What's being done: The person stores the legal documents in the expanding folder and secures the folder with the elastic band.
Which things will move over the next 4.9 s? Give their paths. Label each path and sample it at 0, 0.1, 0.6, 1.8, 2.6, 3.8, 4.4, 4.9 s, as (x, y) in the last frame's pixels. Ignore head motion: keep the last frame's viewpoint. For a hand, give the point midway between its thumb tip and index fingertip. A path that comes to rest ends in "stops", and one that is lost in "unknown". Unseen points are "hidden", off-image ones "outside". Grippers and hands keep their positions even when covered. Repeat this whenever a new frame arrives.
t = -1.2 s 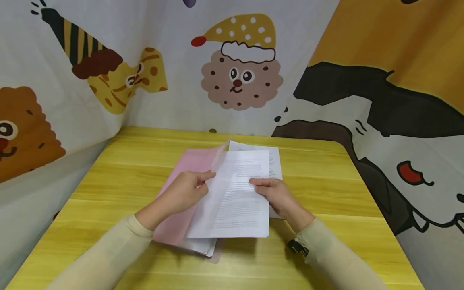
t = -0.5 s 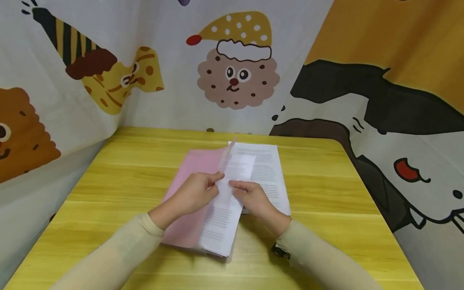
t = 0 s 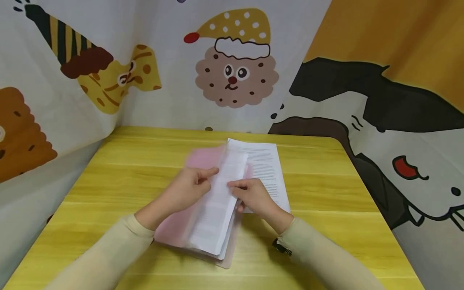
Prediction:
pink expanding folder: (199, 203) (202, 206) (199, 201) (191, 196) (194, 196) (212, 193) (207, 187) (207, 188)
printed white document: (260, 176) (260, 176) (260, 176) (251, 173) (262, 184) (265, 209) stops
left hand: (215, 176) (218, 178) (210, 175) (219, 184) (218, 181) (225, 182) (228, 189) (224, 185)
right hand: (230, 189) (227, 188) (242, 185) (264, 181) (278, 196) (279, 202) stops

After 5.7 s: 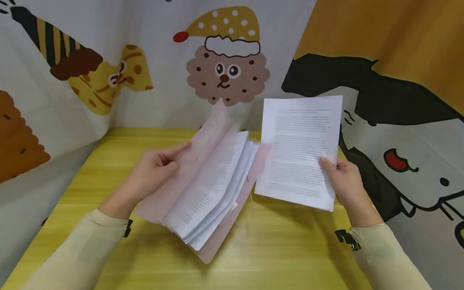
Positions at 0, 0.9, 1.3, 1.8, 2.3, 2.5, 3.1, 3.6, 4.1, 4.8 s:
pink expanding folder: (203, 185) (194, 187) (193, 187) (195, 188) (190, 190) (189, 189) (187, 186) (193, 188) (200, 188) (212, 194)
printed white document: hidden (295, 141) (287, 145) (294, 126) (239, 178) (240, 185) (240, 192) (237, 193) (231, 195) hidden
left hand: (186, 155) (181, 158) (179, 158) (183, 160) (205, 167) (212, 168) (216, 169) (227, 180) (228, 178) (230, 180)

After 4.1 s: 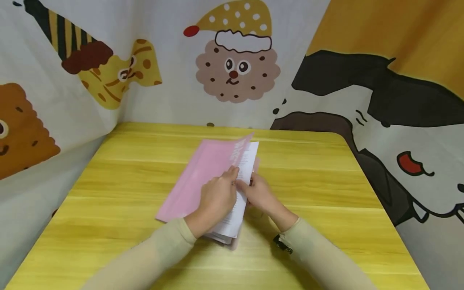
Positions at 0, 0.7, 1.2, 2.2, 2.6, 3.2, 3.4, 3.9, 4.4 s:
pink expanding folder: (207, 185) (219, 192) (226, 190) (227, 185) stops
left hand: (236, 176) (238, 178) (229, 202) unknown
right hand: (240, 182) (259, 186) (286, 184) (276, 187) (276, 176) stops

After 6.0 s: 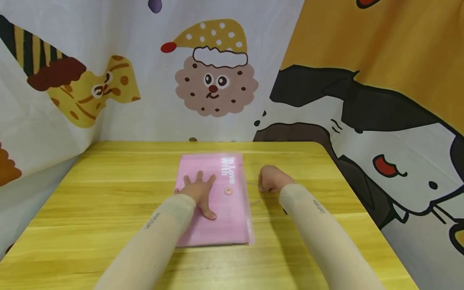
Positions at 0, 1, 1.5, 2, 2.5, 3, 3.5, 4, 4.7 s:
right hand: (262, 188) (262, 184) (256, 188) (251, 178) (241, 187) (263, 169) (241, 170) (225, 191) (225, 191)

